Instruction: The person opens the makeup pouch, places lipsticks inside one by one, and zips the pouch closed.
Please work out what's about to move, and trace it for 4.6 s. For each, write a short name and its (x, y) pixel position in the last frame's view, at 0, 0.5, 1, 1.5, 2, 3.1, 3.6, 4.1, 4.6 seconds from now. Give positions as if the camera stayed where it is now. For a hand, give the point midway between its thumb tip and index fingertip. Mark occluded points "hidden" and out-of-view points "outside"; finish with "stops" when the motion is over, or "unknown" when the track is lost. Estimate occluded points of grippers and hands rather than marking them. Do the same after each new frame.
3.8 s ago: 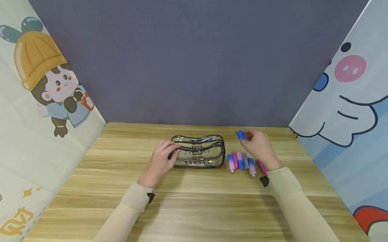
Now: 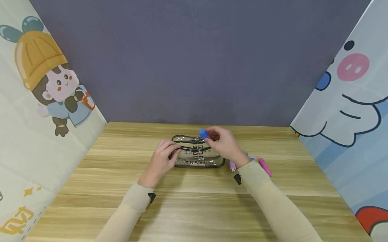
blue and pink gradient lipstick: (206, 136) (203, 138) (202, 139) (200, 142) (199, 150) (202, 157) stops
right hand: (206, 137) (203, 139) (201, 141) (200, 142) (200, 144) (210, 142) (220, 140) (232, 142) (246, 147)

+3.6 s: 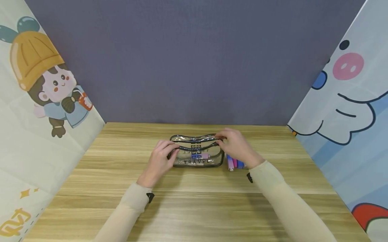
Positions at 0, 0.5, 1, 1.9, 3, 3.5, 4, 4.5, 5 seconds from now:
hot pink lipstick: (264, 165) (264, 165) (264, 165) (264, 165) (263, 164) (259, 160) (256, 158) (251, 152) (243, 147)
right hand: (218, 140) (230, 142) (244, 146) (260, 157) (264, 166) (262, 163) (258, 159) (252, 153) (245, 148)

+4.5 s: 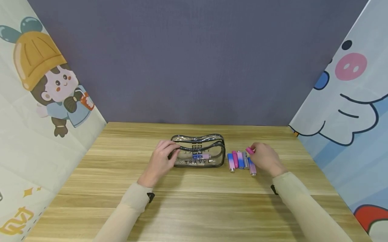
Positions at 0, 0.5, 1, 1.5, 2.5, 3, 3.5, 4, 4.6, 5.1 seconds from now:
hot pink lipstick: (252, 153) (244, 148) (239, 143) (232, 140) (222, 135) (219, 132) (214, 131) (211, 133) (207, 135) (205, 137)
right hand: (253, 153) (246, 149) (240, 144) (234, 141) (223, 136) (220, 133) (215, 133) (212, 135) (208, 137) (205, 138)

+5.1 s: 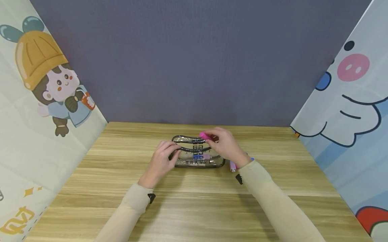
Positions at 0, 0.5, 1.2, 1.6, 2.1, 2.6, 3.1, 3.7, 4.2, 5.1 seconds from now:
hot pink lipstick: (206, 137) (205, 138) (203, 140) (203, 142) (201, 147) (204, 158) stops
right hand: (206, 138) (204, 140) (202, 143) (202, 144) (202, 144) (203, 144) (210, 142) (221, 141) (232, 143) (248, 152)

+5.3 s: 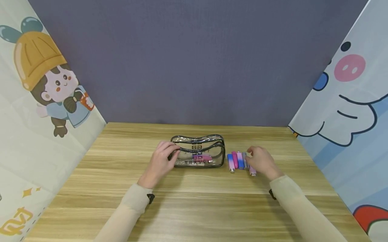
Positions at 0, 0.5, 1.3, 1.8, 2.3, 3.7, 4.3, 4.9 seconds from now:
blue and pink gradient lipstick: (252, 168) (251, 166) (253, 162) (252, 158) (250, 154) (242, 141) (237, 136) (233, 132)
right hand: (249, 155) (254, 162) (257, 165) (256, 160) (254, 155) (244, 140) (240, 136) (236, 132)

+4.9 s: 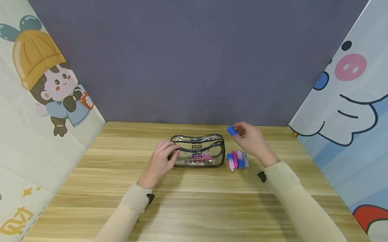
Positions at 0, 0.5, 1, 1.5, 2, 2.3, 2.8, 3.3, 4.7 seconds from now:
blue and pink gradient lipstick: (233, 132) (228, 131) (223, 130) (219, 130) (215, 134) (214, 135) (211, 137) (210, 139) (205, 155)
right hand: (236, 132) (230, 130) (224, 130) (220, 131) (216, 134) (215, 135) (212, 138) (210, 141) (217, 140)

